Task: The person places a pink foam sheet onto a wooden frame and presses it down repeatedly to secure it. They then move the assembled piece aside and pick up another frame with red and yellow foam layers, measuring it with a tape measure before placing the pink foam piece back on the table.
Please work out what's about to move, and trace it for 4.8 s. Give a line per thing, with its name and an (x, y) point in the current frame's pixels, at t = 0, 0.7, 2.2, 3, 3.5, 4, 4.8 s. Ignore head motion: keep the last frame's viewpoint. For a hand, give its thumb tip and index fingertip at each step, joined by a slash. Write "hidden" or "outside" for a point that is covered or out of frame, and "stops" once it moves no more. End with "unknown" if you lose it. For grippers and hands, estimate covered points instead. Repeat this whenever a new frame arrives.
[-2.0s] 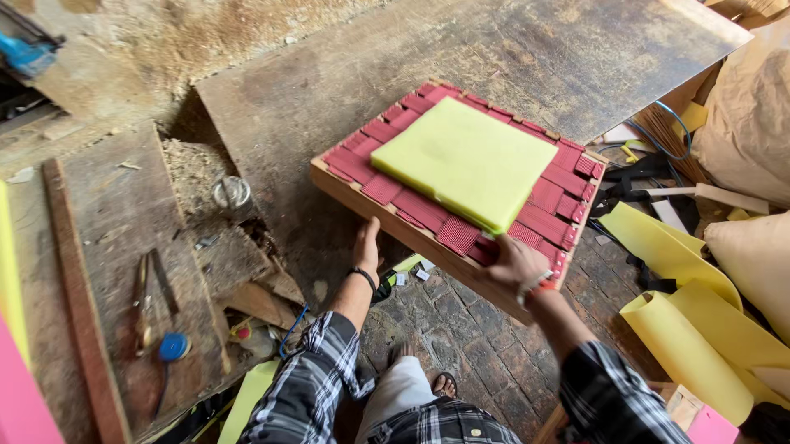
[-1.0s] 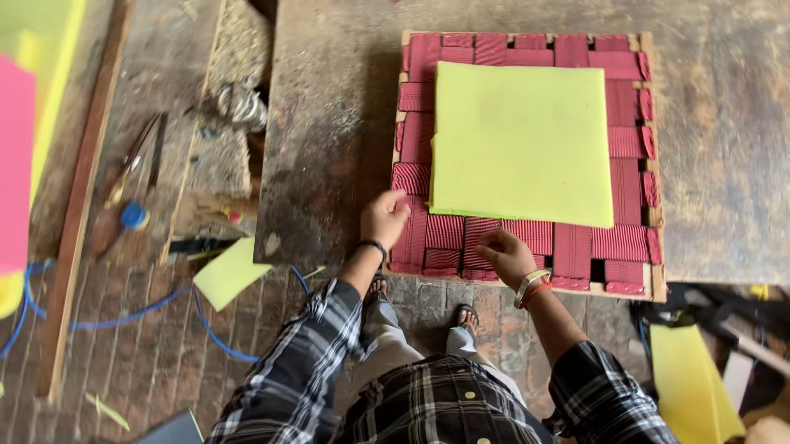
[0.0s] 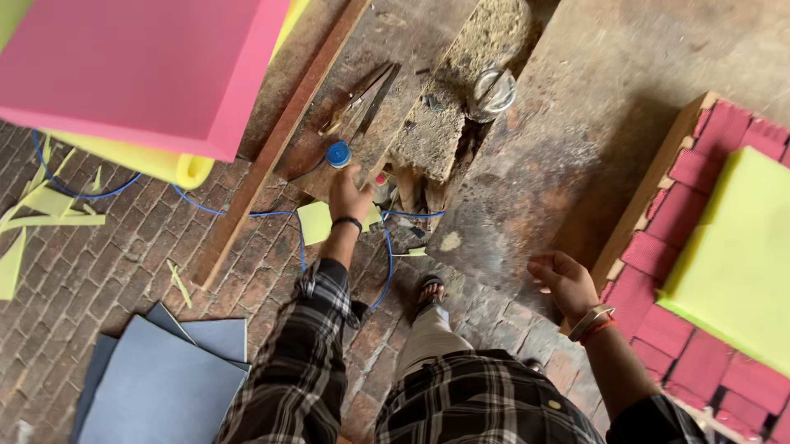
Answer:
blue and silver tape measure: (338, 154) (521, 309) (541, 326) (520, 356) (548, 338) (556, 342) (524, 357)
left hand: (372, 180)/(361, 162) (501, 297)/(531, 287) (538, 316)/(537, 312) (529, 327)/(519, 325) (552, 304)/(544, 311) (564, 309)/(559, 319) (531, 326)/(524, 328)
right hand: (532, 267)/(531, 261) (563, 335)/(559, 328) (739, 440)/outside (668, 386)/(667, 375) (655, 357)/(646, 351) (656, 356)/(645, 350) (655, 358)/(648, 356)

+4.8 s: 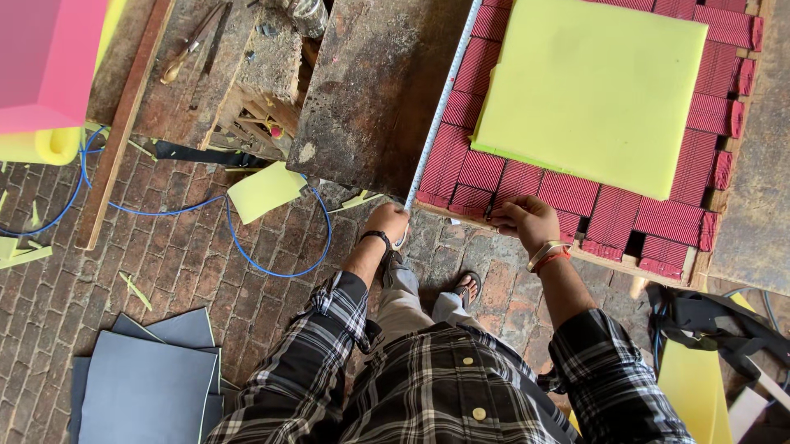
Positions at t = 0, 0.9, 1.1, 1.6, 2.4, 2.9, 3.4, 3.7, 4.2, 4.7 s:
blue and silver tape measure: (400, 232) (404, 232) (404, 233) (403, 232) (367, 197) (410, 202) (392, 195) (382, 206) (400, 207) (402, 207)
left hand: (411, 208)/(409, 214) (417, 206)/(419, 206) (418, 207)/(419, 208) (415, 208)/(418, 205) (383, 177)/(389, 174) (414, 202)/(420, 203) (393, 197)/(397, 200) (395, 206)/(397, 208) (408, 207)/(411, 206) (406, 205)/(412, 205)
right hand: (504, 196)/(501, 198) (506, 199)/(503, 200) (507, 200)/(504, 201) (509, 202)/(506, 203) (511, 205)/(508, 206) (561, 283)/(556, 284) (632, 325)/(631, 319) (694, 304)/(739, 307) (673, 296)/(716, 290) (662, 295)/(720, 289)

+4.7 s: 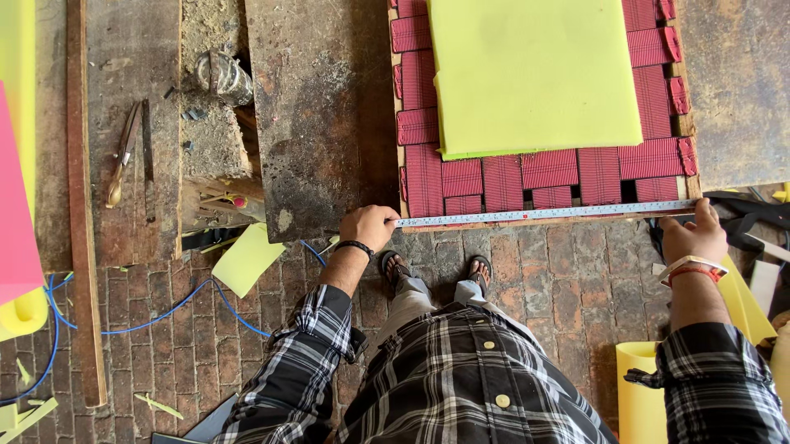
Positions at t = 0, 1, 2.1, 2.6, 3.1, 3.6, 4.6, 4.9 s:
blue and silver tape measure: (390, 224) (399, 241) (402, 234) (402, 262) (405, 259) (460, 238) (665, 217) (667, 171)
left hand: (393, 222)/(398, 219) (413, 227)/(412, 225) (403, 208)/(405, 212) (408, 233)/(408, 238) (411, 229)/(413, 226) (460, 207)/(469, 212) (609, 78)/(590, 47) (619, 119)/(606, 67)
right hand: (660, 216)/(708, 191) (623, 170)/(639, 155) (512, 161)/(507, 164) (513, 156)/(508, 157) (513, 164)/(508, 164) (556, 173)/(545, 171) (675, 188)/(652, 192) (682, 145)/(662, 152)

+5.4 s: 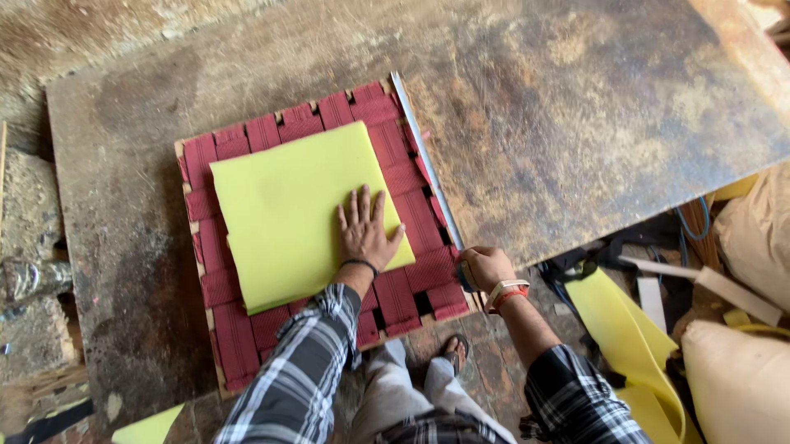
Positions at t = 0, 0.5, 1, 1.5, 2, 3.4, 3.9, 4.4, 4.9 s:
blue and silver tape measure: (468, 274) (491, 345) (489, 340) (495, 319) (445, 301) (521, 297) (520, 292) (383, 311) (231, 365)
left hand: (401, 227)/(379, 188) (400, 225)/(376, 190) (402, 232)/(376, 198) (390, 284)/(370, 247) (328, 318)/(325, 302) (226, 371)/(219, 367) (224, 371)/(218, 366) (206, 387)/(210, 378) outside
right hand: (468, 253)/(460, 261) (487, 318)/(478, 328) (485, 313)/(477, 324) (489, 298)/(479, 305) (436, 278)/(427, 285) (497, 288)/(511, 286) (491, 285)/(507, 284) (350, 313)/(363, 320) (186, 375)/(207, 368)

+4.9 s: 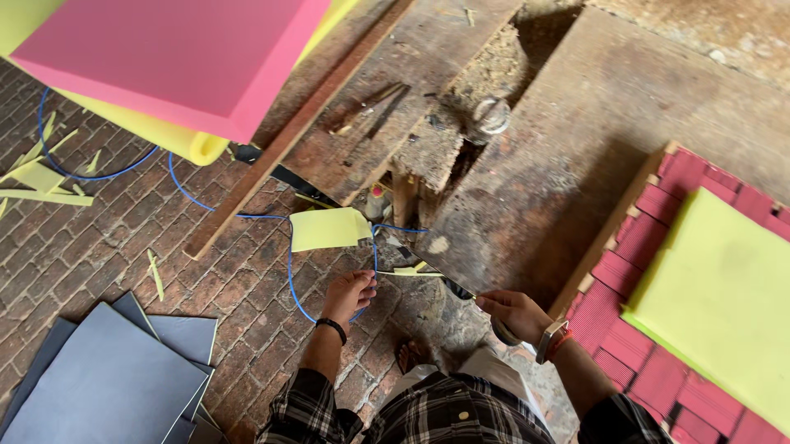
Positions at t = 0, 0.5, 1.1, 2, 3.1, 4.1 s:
blue and silver tape measure: (505, 329) (406, 178) (378, 144) (378, 144) hidden hidden
left hand: (367, 275)/(373, 272) (317, 235)/(324, 234) (334, 203)/(342, 203) (444, 384)/(448, 391) outside outside
right hand: (480, 301)/(483, 308) (405, 168)/(407, 166) (413, 175)/(414, 166) outside outside outside

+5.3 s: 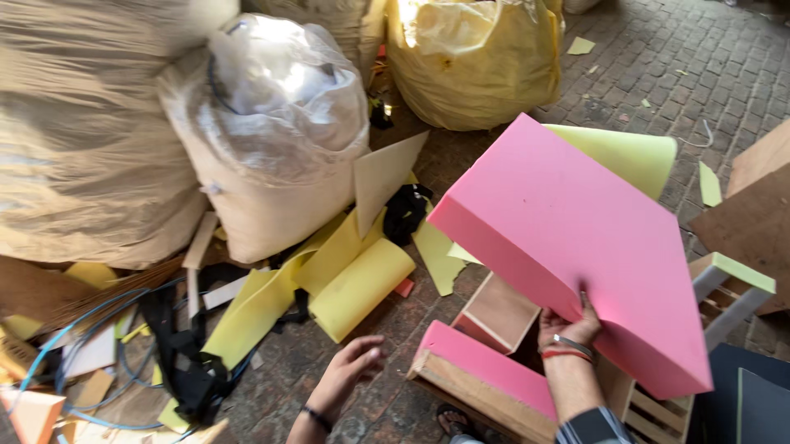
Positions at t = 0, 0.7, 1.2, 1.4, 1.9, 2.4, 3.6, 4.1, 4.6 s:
thick pink foam square: (574, 247) (126, 268) outside outside outside outside outside outside outside
left hand: (374, 350)/(381, 341) outside/(81, 442) outside outside outside outside outside outside outside
right hand: (588, 291)/(579, 286) (302, 270)/(295, 262) outside outside/(19, 405) (5, 421)/(27, 412) outside (27, 320)/(20, 309) outside outside

